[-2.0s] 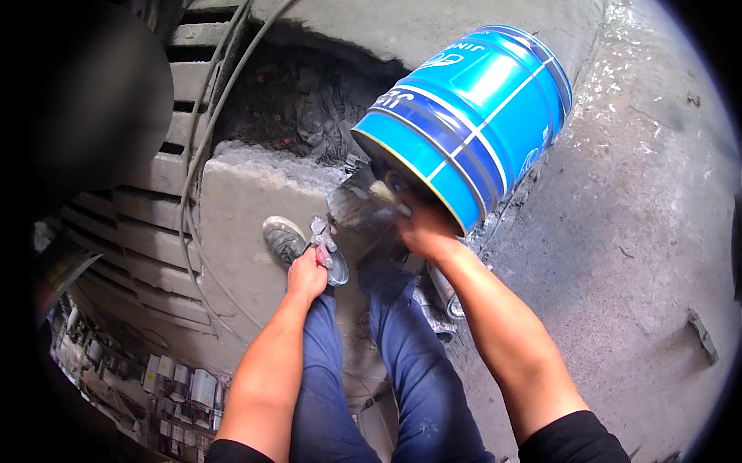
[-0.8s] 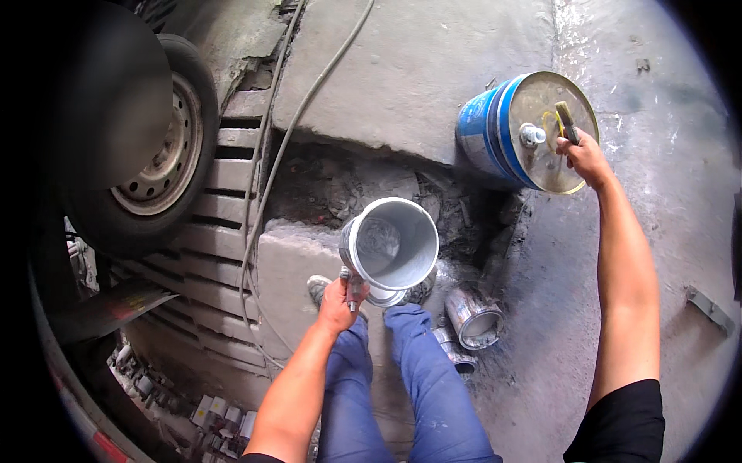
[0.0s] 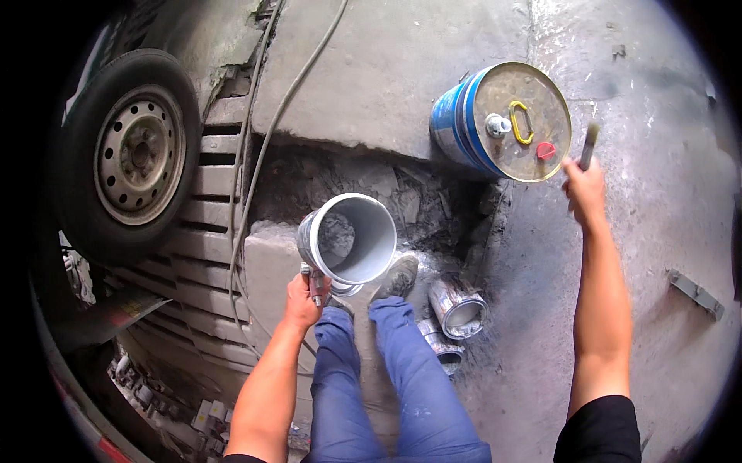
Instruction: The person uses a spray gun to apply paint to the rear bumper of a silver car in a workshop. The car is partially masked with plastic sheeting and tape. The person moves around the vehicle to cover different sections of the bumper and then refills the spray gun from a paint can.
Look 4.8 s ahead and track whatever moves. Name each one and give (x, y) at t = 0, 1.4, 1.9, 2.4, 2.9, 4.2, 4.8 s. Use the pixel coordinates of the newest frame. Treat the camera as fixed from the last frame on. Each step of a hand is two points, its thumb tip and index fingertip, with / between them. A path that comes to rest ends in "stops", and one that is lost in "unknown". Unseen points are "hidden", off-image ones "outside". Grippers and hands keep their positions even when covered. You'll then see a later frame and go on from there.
spray gun with metal cup: (339, 243) (345, 251) (357, 256) (360, 258) (361, 256) (377, 275) (367, 266)
small paintbrush: (588, 148) hidden (434, 264) (431, 313) (449, 290) (420, 300) (445, 283)
round spray cup lid: (345, 288) (326, 284) (330, 282) (327, 283) (330, 281) (342, 299) (335, 293)
left hand: (326, 280)/(322, 275) (304, 281)/(311, 271) (310, 279)/(319, 268) (311, 278)/(318, 267) (316, 280)/(323, 271) (325, 294)/(335, 284) (317, 289)/(322, 283)
right hand: (565, 159)/(568, 167) (399, 290)/(384, 273) (464, 302)/(457, 285) (458, 324)/(454, 307) (474, 311)/(470, 296) (438, 303)/(439, 297) (475, 291)/(468, 295)

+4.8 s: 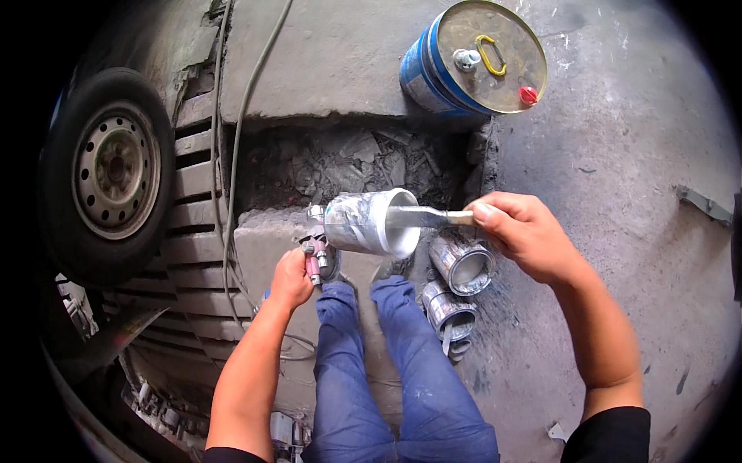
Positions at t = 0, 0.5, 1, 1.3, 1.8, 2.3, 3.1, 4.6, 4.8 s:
spray gun with metal cup: (357, 228) (365, 224) (376, 224) (375, 224) (377, 225) (374, 225) (374, 230) (372, 236) (368, 231)
small paintbrush: (438, 218) (442, 226) (426, 219) (424, 222) (417, 193) (457, 201) (457, 229) (419, 250) (459, 213)
round spray cup lid: (328, 263) (335, 271) (340, 287) (341, 290) (339, 295) (333, 282) (331, 273) (336, 261) (332, 258)
left hand: (309, 262)/(312, 254) (318, 263)/(317, 260) (331, 275)/(328, 271) (332, 281)/(328, 273) (332, 281)/(327, 275) (325, 269)/(319, 266) (322, 261)/(318, 259) (318, 259)/(324, 248) (315, 260)/(321, 248)
right hand: (474, 220)/(466, 228) (479, 221)/(479, 216) (469, 214)/(470, 208) (466, 217)/(460, 208) (457, 204)/(446, 195) (501, 218)/(485, 207) (494, 231)/(490, 218) (442, 253)/(445, 247) (507, 243)/(495, 225)

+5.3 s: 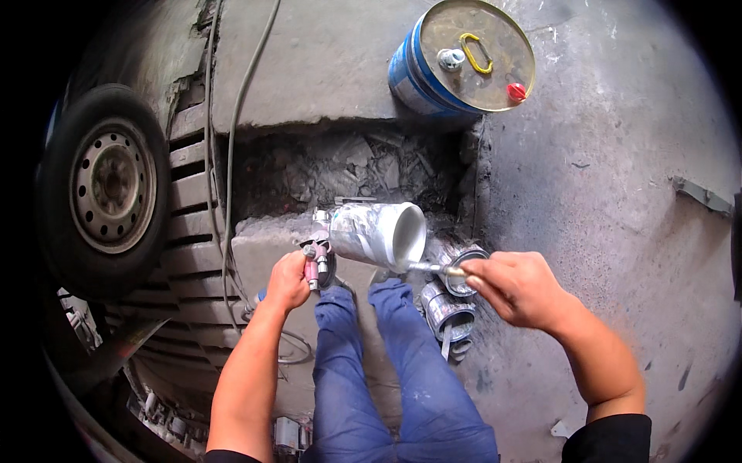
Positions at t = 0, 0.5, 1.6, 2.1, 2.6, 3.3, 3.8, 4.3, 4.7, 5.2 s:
spray gun with metal cup: (362, 237) (357, 239) (359, 252) (353, 246) (363, 243) (370, 242) (377, 245) (368, 236) (373, 243) (371, 245)
small paintbrush: (438, 269) (447, 228) (408, 268) (398, 239) (424, 219) (417, 243) (436, 200) (436, 223) (436, 239) (446, 236)
round spray cup lid: (327, 267) (327, 270) (328, 280) (330, 283) (333, 289) (339, 303) (342, 307) (341, 297) (335, 290) (335, 284)
left hand: (310, 268)/(315, 256) (310, 269)/(315, 259) (310, 274)/(317, 264) (311, 280)/(317, 268) (318, 280)/(317, 277) (331, 293)/(325, 289) (334, 294)/(330, 290) (329, 289)/(324, 283) (323, 280)/(319, 277) (320, 278)/(322, 272)
right hand: (477, 273)/(474, 260) (482, 246)/(484, 234) (430, 274)/(431, 263) (418, 234)/(420, 244) (463, 226)/(461, 220) (466, 239)/(467, 234) (483, 218)/(482, 211) (421, 236)/(422, 230) (476, 256)/(474, 247) (479, 261)/(478, 247)

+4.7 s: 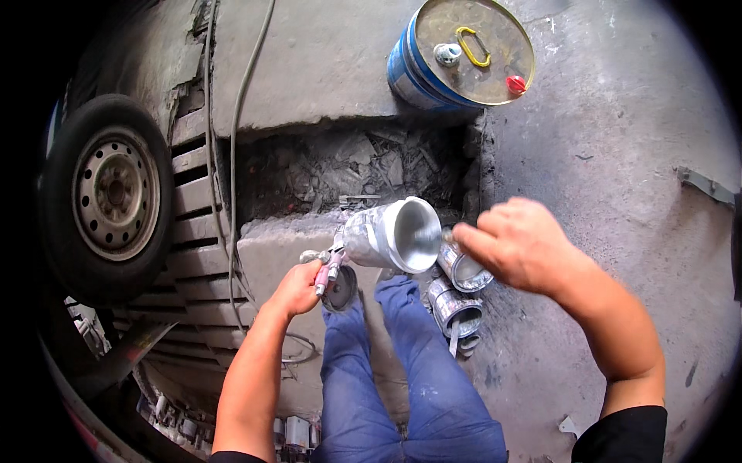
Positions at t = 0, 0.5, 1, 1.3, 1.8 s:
small paintbrush: (438, 236) (448, 233) (435, 268) (421, 263) (419, 244)
right hand: (479, 252)/(477, 243) (482, 258)/(481, 244) (465, 269)/(469, 260) (442, 264)/(451, 259) (455, 260)/(456, 249)

